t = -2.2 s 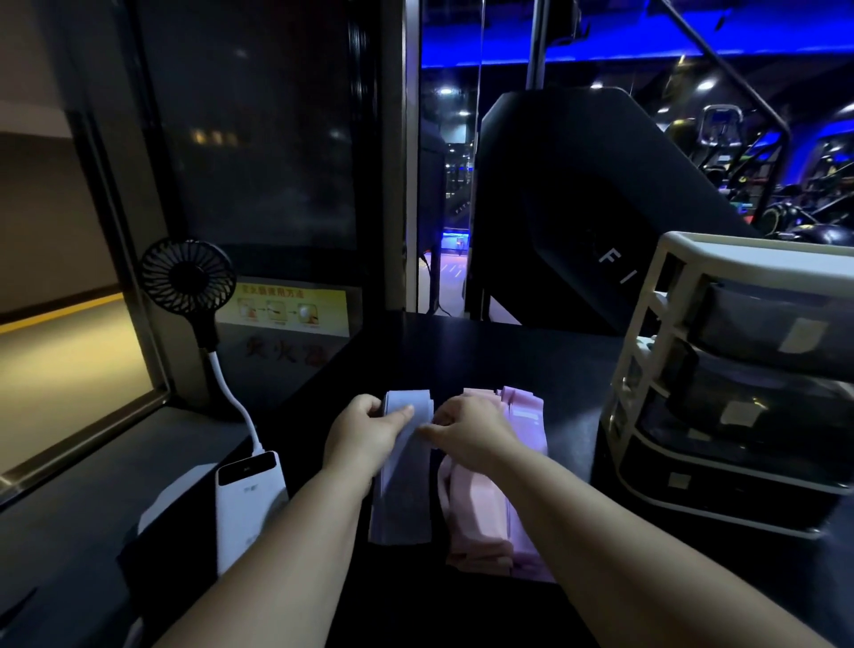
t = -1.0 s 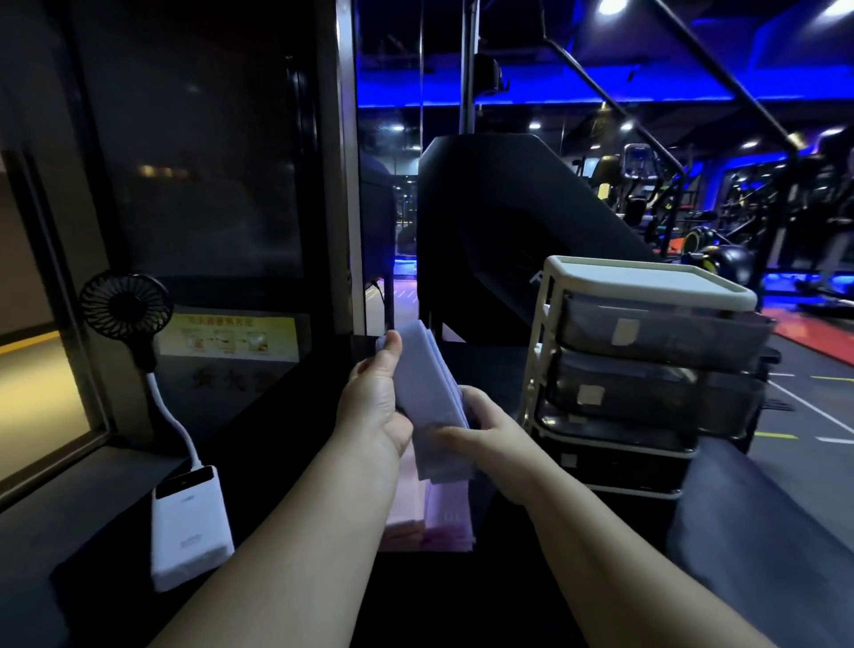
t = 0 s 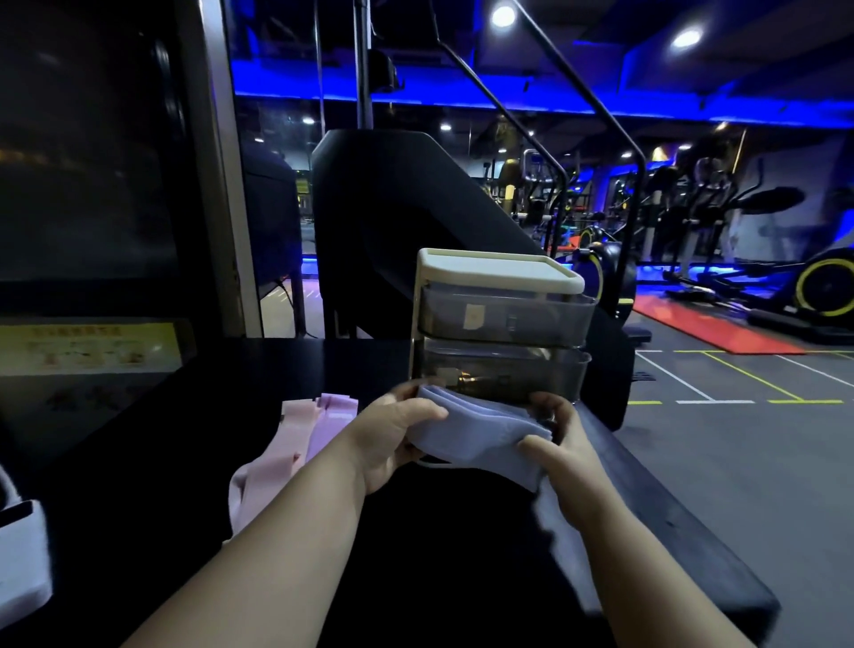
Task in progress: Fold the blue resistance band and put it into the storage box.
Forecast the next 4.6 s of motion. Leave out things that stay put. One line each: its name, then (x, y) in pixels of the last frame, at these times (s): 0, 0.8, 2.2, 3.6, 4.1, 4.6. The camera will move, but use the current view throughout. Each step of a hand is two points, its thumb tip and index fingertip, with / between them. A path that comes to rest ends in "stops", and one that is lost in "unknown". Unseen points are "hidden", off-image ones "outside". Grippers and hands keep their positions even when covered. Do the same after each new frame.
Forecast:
blue resistance band: (478, 433) (483, 439) (506, 478) (514, 449) (501, 384) (494, 397)
translucent plastic drawer: (489, 407) (486, 401) (497, 414) (497, 401) (499, 436) (499, 436)
left hand: (450, 414)/(452, 395) (446, 426)/(409, 383) (466, 454)/(452, 427) (474, 431)/(467, 417) (459, 396)/(449, 352) (453, 406)/(438, 362)
right hand: (518, 446)/(525, 396) (519, 449)/(540, 400) (540, 477)/(544, 423) (553, 452)/(564, 412) (540, 410)/(545, 362) (530, 415)/(531, 381)

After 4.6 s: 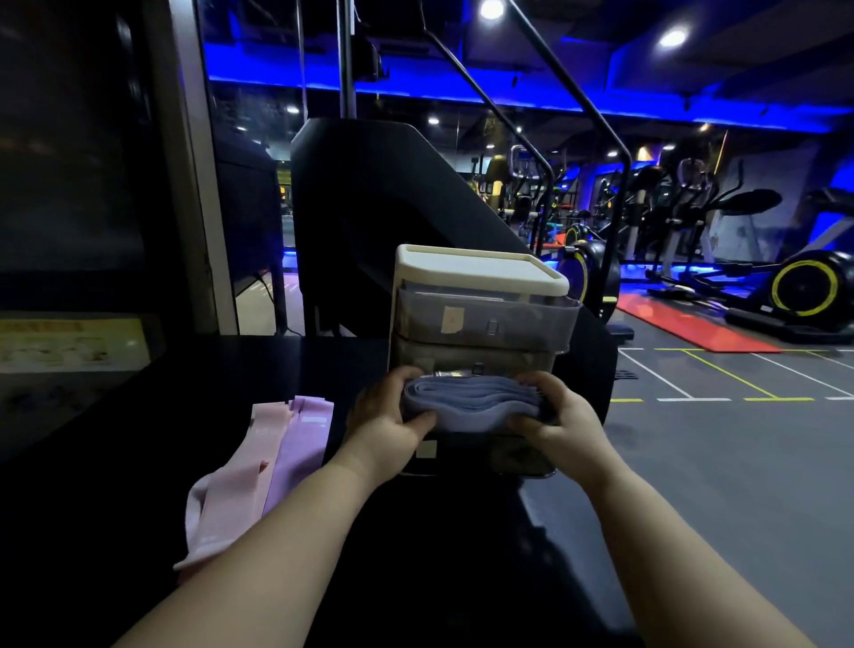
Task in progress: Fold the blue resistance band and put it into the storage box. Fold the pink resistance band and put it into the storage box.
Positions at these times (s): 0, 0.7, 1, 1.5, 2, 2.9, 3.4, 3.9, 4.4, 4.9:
translucent plastic drawer: (478, 448) (478, 448) (478, 448) (472, 432) (466, 420) stops
left hand: (429, 413)/(415, 366) (434, 410)/(430, 384) (436, 411)/(417, 389) (452, 444)/(401, 352) (438, 413)/(410, 360) (440, 388)/(416, 357) (433, 393)/(406, 357) (436, 415)/(412, 352) (433, 405)/(416, 367) (389, 417)/(378, 397)
right hand: (509, 423)/(511, 387) (507, 414)/(503, 407) (515, 414)/(527, 408) (505, 405)/(544, 372) (486, 424)/(541, 353) (503, 390)/(541, 351) (504, 395)/(530, 356) (493, 419)/(521, 359) (489, 407)/(532, 358) (431, 433)/(439, 412)

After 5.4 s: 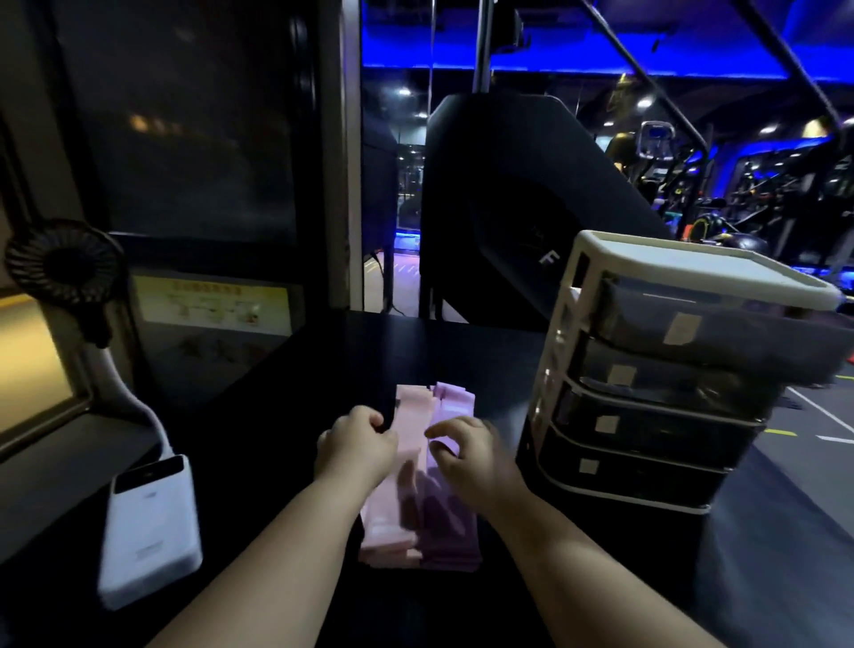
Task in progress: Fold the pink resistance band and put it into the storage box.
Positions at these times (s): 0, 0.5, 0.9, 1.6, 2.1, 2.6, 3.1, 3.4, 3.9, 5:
pink resistance band: (399, 478) (398, 478) (402, 482) (402, 476) (400, 471) (402, 472) (404, 480) (402, 479) (402, 476) (406, 383)
left hand: (387, 429)/(377, 416) (394, 430)/(384, 454) (391, 431)/(387, 434) (398, 435)/(384, 421) (401, 454)/(376, 416) (394, 445)/(376, 407) (404, 455)/(384, 427) (407, 445)/(377, 433) (408, 463)/(393, 469) (398, 327)/(389, 301)
right hand: (437, 439)/(425, 429) (434, 415)/(428, 427) (422, 390)/(431, 388) (416, 377)/(419, 362) (423, 369)/(412, 357) (431, 370)/(417, 366) (414, 386)/(413, 375) (417, 418)/(421, 412) (413, 445)/(416, 441) (392, 404)/(400, 356)

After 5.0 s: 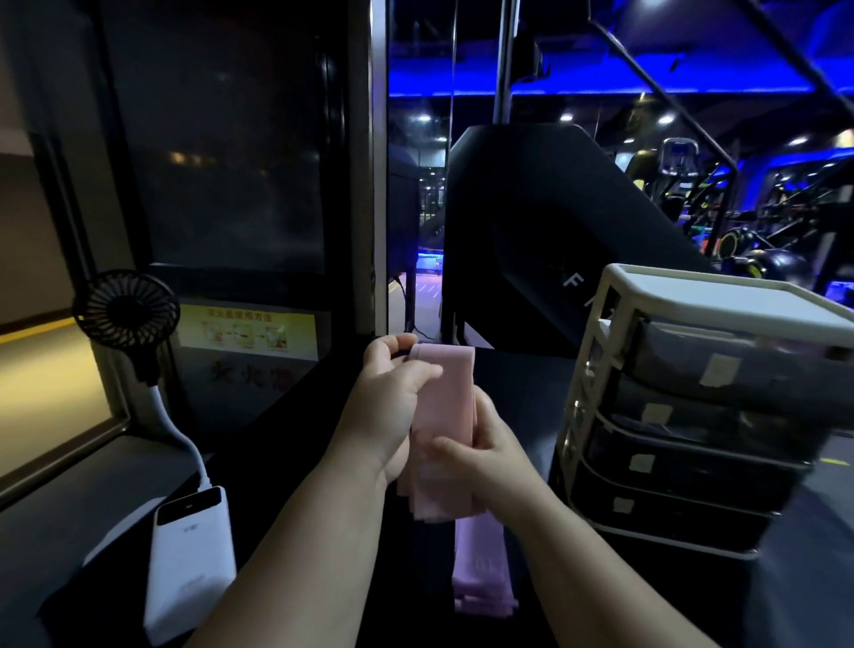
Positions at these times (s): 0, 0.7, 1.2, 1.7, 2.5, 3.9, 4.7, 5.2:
pink resistance band: (442, 428) (580, 498) (705, 514) (720, 494) (734, 454) (795, 521) (825, 432) (793, 421)
translucent plastic drawer: (710, 425) (710, 425) (710, 425) (710, 425) (695, 412) (741, 446) (744, 475) (744, 475)
left hand: (431, 368)/(422, 341) (573, 469)/(552, 443) (653, 502)/(657, 480) (684, 490)/(644, 455) (679, 452)/(663, 431) (730, 517)/(715, 474) (763, 435)/(741, 393) (743, 427)/(739, 375)
right hand: (427, 446)/(433, 395) (574, 551)/(571, 487) (752, 554)/(731, 515) (774, 508)/(757, 484) (786, 469)/(785, 423) (837, 549)/outside outside (832, 449)/outside

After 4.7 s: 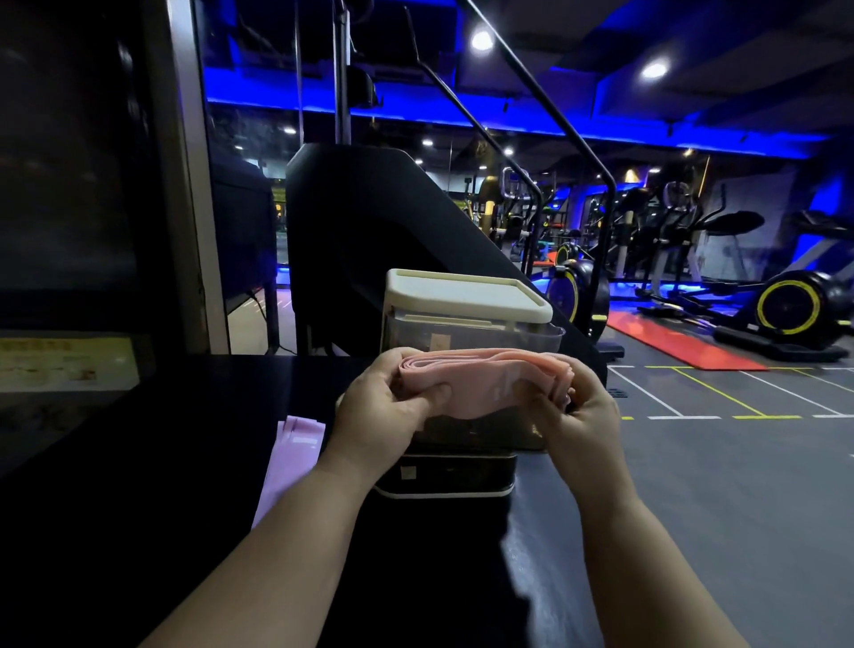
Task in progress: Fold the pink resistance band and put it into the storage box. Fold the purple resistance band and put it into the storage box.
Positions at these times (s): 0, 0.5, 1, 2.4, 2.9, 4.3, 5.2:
pink resistance band: (483, 381) (477, 377) (476, 389) (465, 399) (454, 402) (452, 389) (454, 390)
translucent plastic drawer: (474, 430) (474, 430) (474, 430) (474, 430) (468, 420) (455, 391) (458, 391)
left hand: (446, 390)/(435, 361) (444, 387)/(435, 348) (428, 389)/(428, 372) (420, 365)/(421, 360) (434, 401)/(373, 345) (414, 362)/(388, 365) (334, 427)/(324, 430)
right hand: (516, 389)/(519, 365) (504, 394)/(530, 350) (515, 396)/(517, 393) (507, 376)/(510, 379) (500, 412)/(543, 357) (488, 381)/(543, 355) (408, 450)/(423, 429)

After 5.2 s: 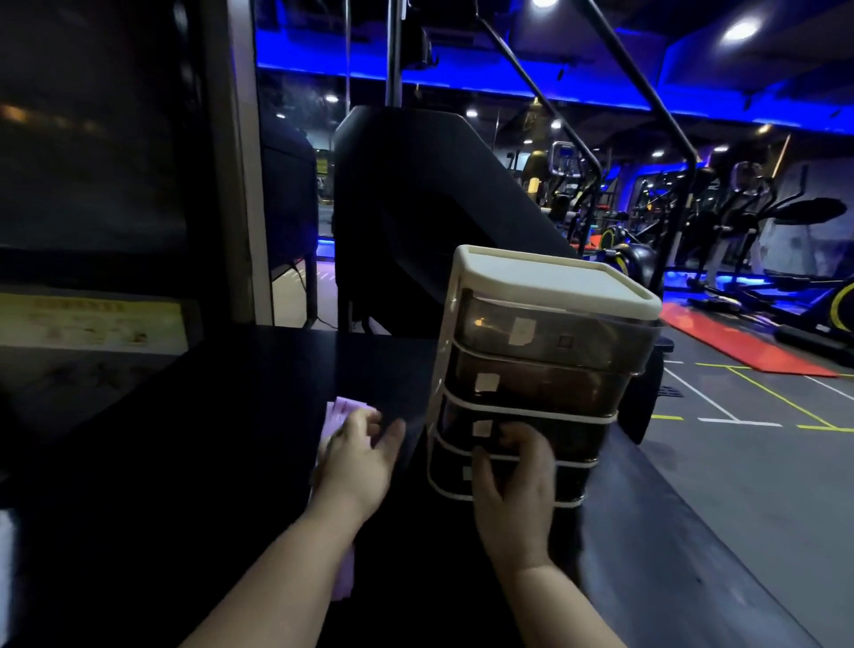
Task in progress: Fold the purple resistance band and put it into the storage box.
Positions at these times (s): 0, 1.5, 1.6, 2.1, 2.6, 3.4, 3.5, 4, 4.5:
purple resistance band: (334, 461) (322, 503) (322, 502) (315, 481) (370, 455) (564, 399) (580, 378) (595, 337) (601, 328)
left hand: (393, 419)/(380, 420) (342, 461)/(321, 464) (339, 459)/(316, 456) (317, 430)/(308, 396) (361, 427)/(336, 344) (489, 388)/(492, 361) (503, 364)/(501, 347) (519, 332)/(511, 321) (532, 342)/(520, 330)
right hand: (479, 453)/(495, 430) (347, 486)/(347, 463) (343, 484)/(352, 460) (321, 473)/(342, 422) (375, 509)/(375, 462) (591, 427)/(584, 396) (612, 403)/(599, 388) (615, 361)/(617, 344) (617, 351)/(620, 329)

